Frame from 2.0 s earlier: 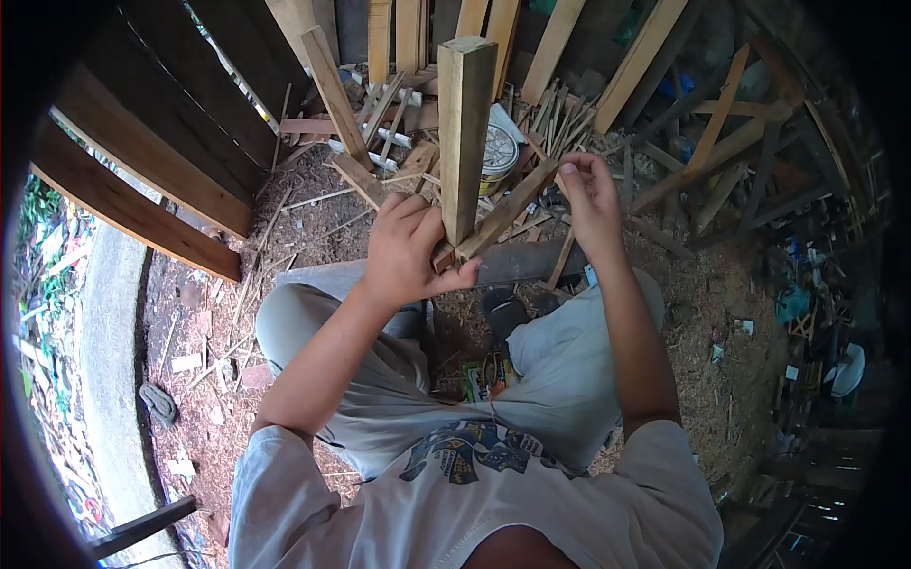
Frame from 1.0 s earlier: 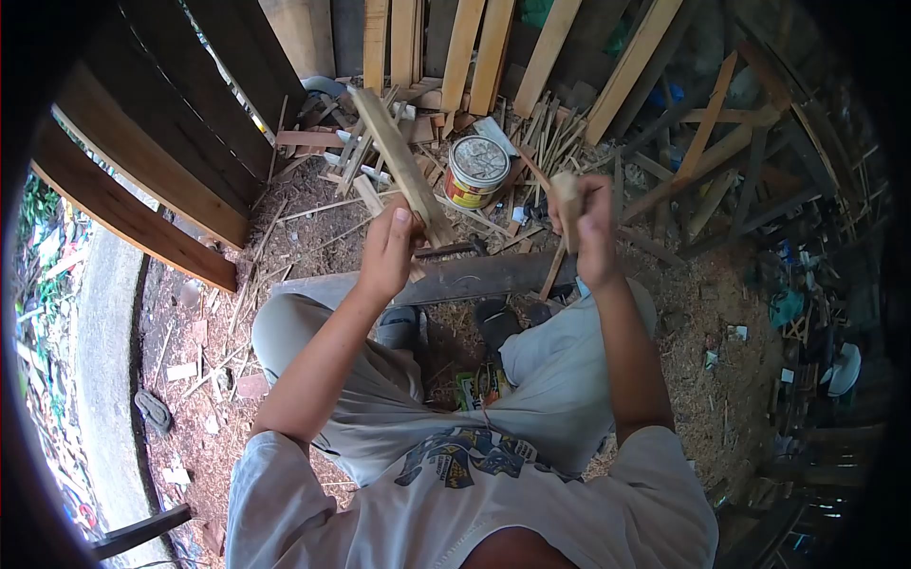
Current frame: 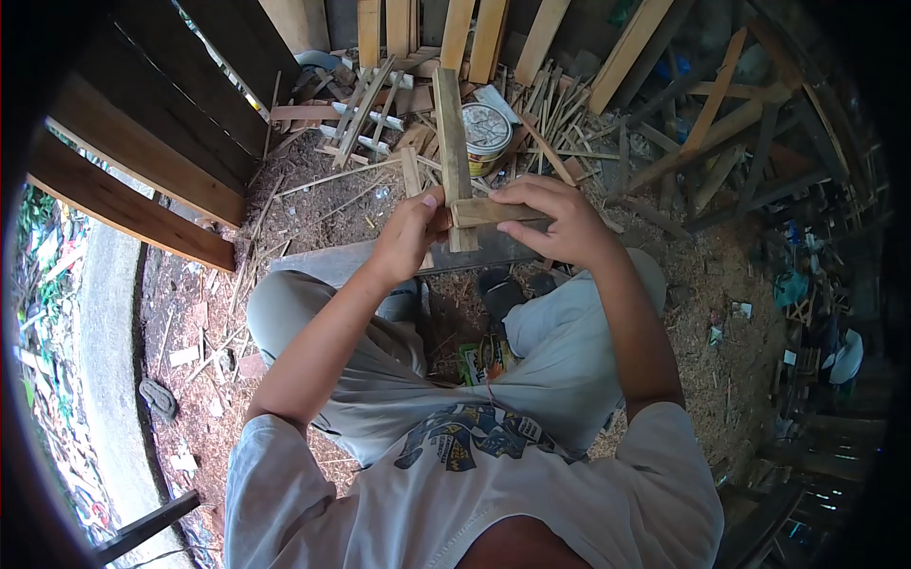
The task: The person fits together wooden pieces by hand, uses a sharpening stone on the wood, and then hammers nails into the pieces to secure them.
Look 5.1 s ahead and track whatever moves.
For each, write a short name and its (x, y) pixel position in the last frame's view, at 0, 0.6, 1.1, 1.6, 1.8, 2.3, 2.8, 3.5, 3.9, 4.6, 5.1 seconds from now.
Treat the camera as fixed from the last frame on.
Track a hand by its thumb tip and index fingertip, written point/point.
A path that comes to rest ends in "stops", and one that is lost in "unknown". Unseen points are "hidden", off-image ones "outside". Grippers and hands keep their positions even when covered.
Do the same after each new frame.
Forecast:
wooden frame assembly with legs: (450, 185) (447, 184) (448, 185) (448, 184) (445, 181) (442, 176) (435, 177) (414, 220) (415, 214) (417, 218) (419, 223)
short wooden slat: (504, 212) (502, 213) (501, 216) (503, 217) (501, 219) (496, 225) (494, 223) (457, 157) (457, 150) (454, 144) (448, 143)
left hand: (431, 190)/(454, 212) (432, 193)/(456, 212) (430, 194)/(461, 210) (429, 198)/(465, 206) (459, 221)/(459, 213) (459, 231)/(452, 216) (465, 229)/(459, 213) (394, 171)/(414, 183) stops
right hand: (507, 225)/(496, 192) (504, 228)/(495, 195) (502, 229)/(494, 200) (505, 230)/(497, 202) (505, 232)/(498, 203) (506, 237)/(495, 210) (509, 236)/(497, 204) (593, 146)/(590, 136) (592, 149)/(587, 142) (585, 152)/(581, 149) (585, 154)/(579, 151)

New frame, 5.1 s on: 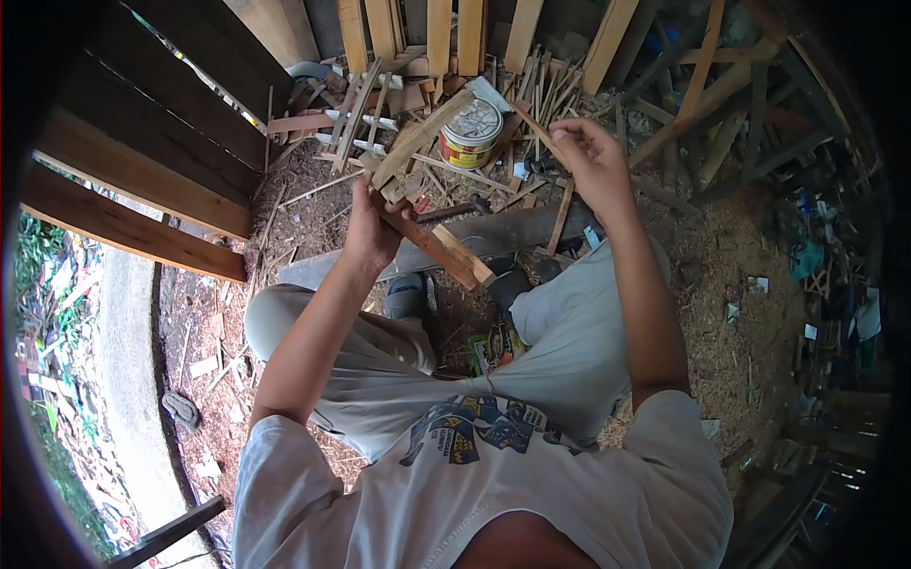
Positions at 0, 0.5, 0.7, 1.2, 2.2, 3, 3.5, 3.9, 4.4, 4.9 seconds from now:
wooden frame assembly with legs: (401, 218) (400, 223) (406, 233) (406, 236) (410, 235) (427, 206) (478, 167) (475, 167) (465, 179) (450, 186)
short wooden slat: (421, 137) (432, 158) (424, 155) (421, 158) (432, 161) (477, 164) (520, 200) (519, 219) (505, 231) (492, 235)
left hand: (367, 166)/(390, 179) (372, 178)/(394, 192) (369, 180)/(390, 195) (368, 179)/(390, 194) (378, 180)/(397, 193) (422, 166)/(434, 181) (484, 193)/(485, 200) (496, 228)/(492, 199) (480, 245)/(478, 213) (472, 250)/(468, 219)
right hand: (557, 130)/(552, 128) (565, 131)/(560, 128) (571, 130)/(565, 128) (570, 130)/(564, 128) (567, 137)/(561, 132) (571, 139)/(566, 134) (518, 219)/(515, 190) (522, 231)/(514, 203) (503, 244)/(493, 222) (488, 246)/(478, 226)

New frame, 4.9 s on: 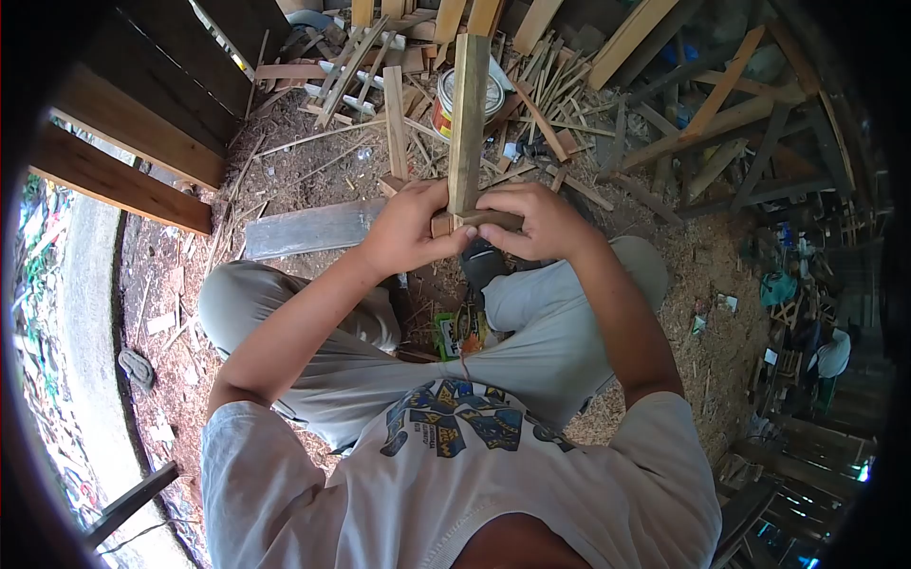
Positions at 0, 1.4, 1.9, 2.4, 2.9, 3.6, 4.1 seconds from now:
wooden frame assembly with legs: (455, 159) (452, 164) (428, 170) (457, 168) (475, 170) (493, 132) (445, 125)
short wooden slat: (492, 219) (494, 223) (493, 200) (505, 215) (516, 215) (551, 188) (508, 182)
dark rectangular sharpening stone: hidden hidden hidden hidden hidden (641, 179) (548, 153)
left hand: (469, 232)/(468, 198) (470, 238)/(470, 203) (445, 195)/(445, 204) (466, 205)/(465, 209) (483, 205)/(481, 207) (495, 161)/(495, 172) (440, 146)/(464, 159)
right hand: (486, 231)/(477, 207) (485, 233)/(478, 214) (555, 169)/(555, 147) (607, 223)/(602, 218) (525, 287)/(525, 279) (648, 207)/(654, 167) (579, 197)/(555, 142)

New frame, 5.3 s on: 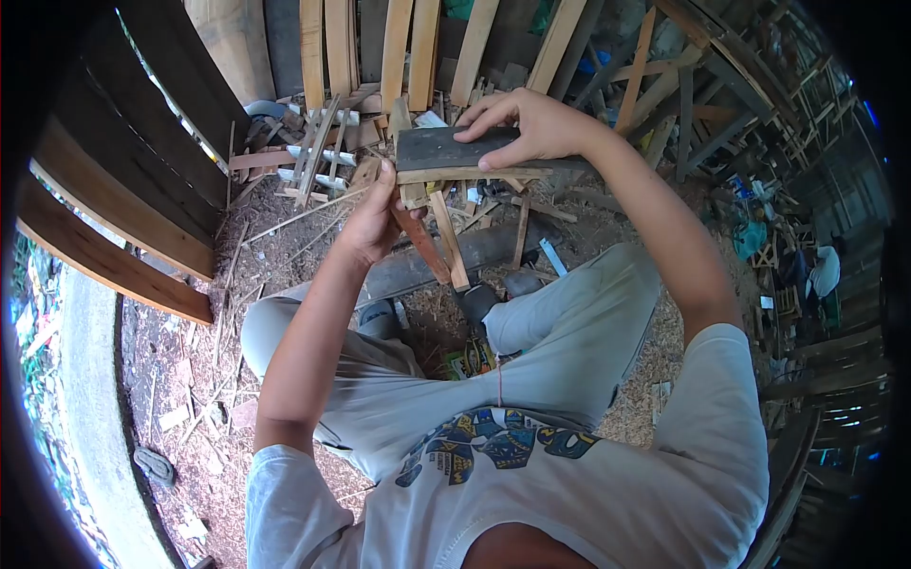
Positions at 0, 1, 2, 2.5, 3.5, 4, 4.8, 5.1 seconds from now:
wooden frame assembly with legs: (413, 199) (411, 195) (415, 198) (415, 199) (362, 186) (376, 162) (402, 169) (405, 172)
short wooden slat: (474, 174) (472, 176) (480, 178) (481, 178) (406, 160) (437, 177) (452, 196) (455, 204)
dark rectangular sharpening stone: (481, 149) (484, 150) (492, 152) (492, 152) (485, 246) (487, 248) (509, 240) (509, 240)
left hand: (384, 152)/(422, 172) (378, 166)/(421, 166) (393, 169)/(423, 171) (391, 168)/(418, 171) (355, 181)/(369, 184) (391, 191)/(391, 186) (416, 205)/(414, 201) (422, 209)/(420, 206)
right hand: (488, 163)/(461, 137) (487, 168)/(460, 138) (495, 171)/(468, 141) (495, 173)/(470, 140) (465, 240)/(476, 209) (471, 247)/(474, 214) (473, 210)/(470, 175) (471, 214)/(460, 185)

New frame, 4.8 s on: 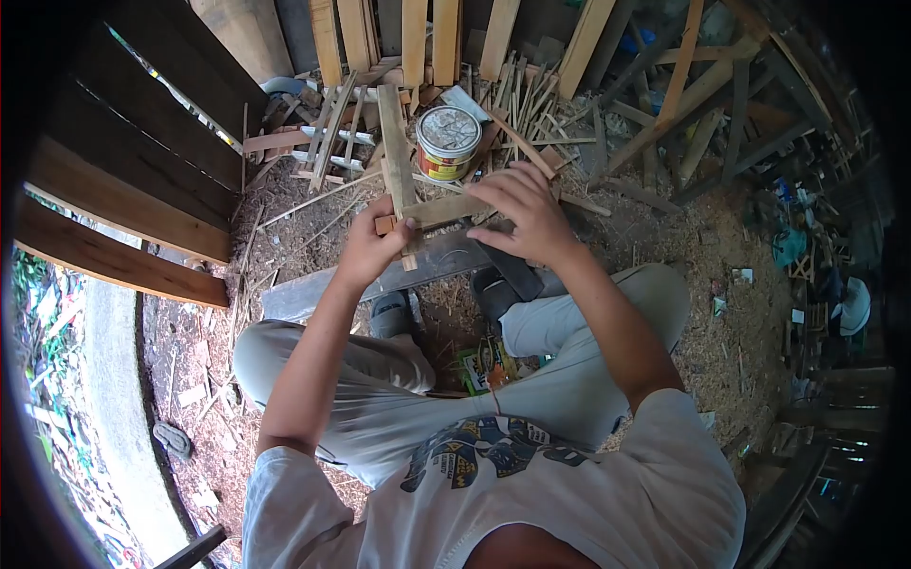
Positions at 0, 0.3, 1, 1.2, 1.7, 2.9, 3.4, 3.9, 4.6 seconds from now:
wooden frame assembly with legs: (397, 174) (401, 177) (410, 176) (409, 176) (391, 172) (385, 162) (356, 189) (386, 197) (421, 214)
short wooden slat: (453, 208) (457, 216) (462, 218) (463, 217) (461, 210) (467, 226) (438, 254) (458, 268) (479, 285)
dark rectangular sharpening stone: (511, 265) (511, 265) (511, 265) (511, 265) (505, 258) (561, 126) (525, 171) (523, 173) (476, 222)
left hand: (411, 217)/(412, 209) (419, 222)/(419, 215) (425, 228)/(428, 220) (423, 221)/(427, 218) (407, 222)/(410, 208) (396, 249)/(395, 217) (369, 274)/(369, 241) (394, 292)/(391, 250) (425, 298)/(416, 268)
right hand: (477, 225)/(473, 185) (476, 228)/(461, 197) (480, 230)/(464, 200) (485, 212)/(477, 183) (510, 276)/(521, 262) (578, 123)/(564, 115) (600, 209)/(513, 160) (531, 179)/(508, 163) (484, 205)/(473, 208)

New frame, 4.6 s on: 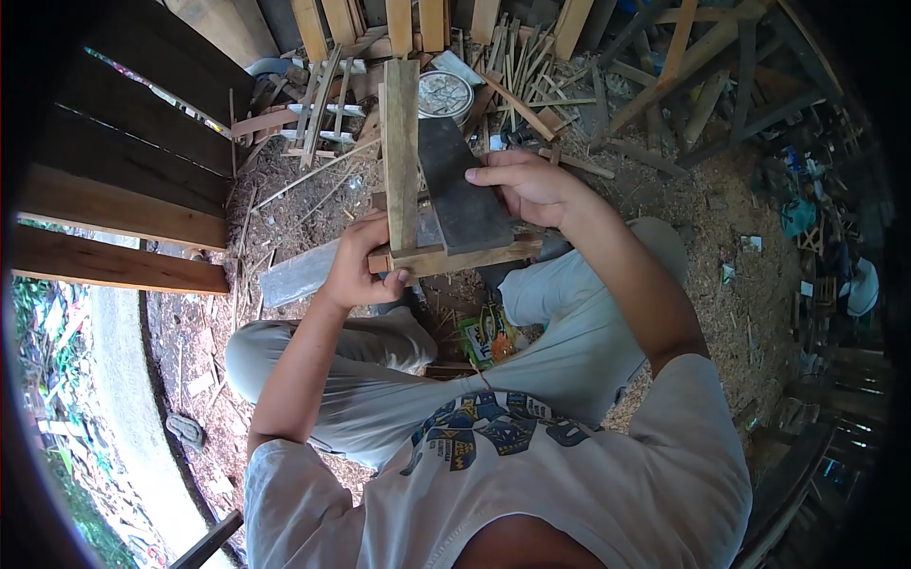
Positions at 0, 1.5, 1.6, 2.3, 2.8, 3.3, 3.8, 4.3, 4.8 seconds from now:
wooden frame assembly with legs: (400, 185) (400, 195) (400, 196) (400, 193) (390, 180) (416, 180) (383, 151) (361, 158) (396, 209)
short wooden slat: (467, 256) (477, 270) (476, 270) (477, 268) (467, 254) (458, 226) (465, 211) (451, 183) (456, 189)
dark rectangular sharpening stone: (461, 189) (450, 219) (451, 219) (450, 217) (480, 183) (522, 160) (535, 223) (546, 222) (505, 252)
left hand: (409, 274)/(399, 242) (410, 288)/(405, 258) (411, 286)/(406, 257) (410, 287)/(406, 256) (402, 272)/(395, 241) (427, 250)/(405, 221) (401, 229)/(400, 206) (362, 201)/(381, 184) (371, 186)/(395, 189)
right hand: (469, 170)/(459, 174) (451, 199)/(459, 198) (451, 198)/(457, 198) (454, 196)/(460, 199) (490, 165)/(480, 166) (530, 146)/(525, 145) (526, 197)/(531, 194) (539, 198)/(538, 189) (520, 115)/(500, 111)

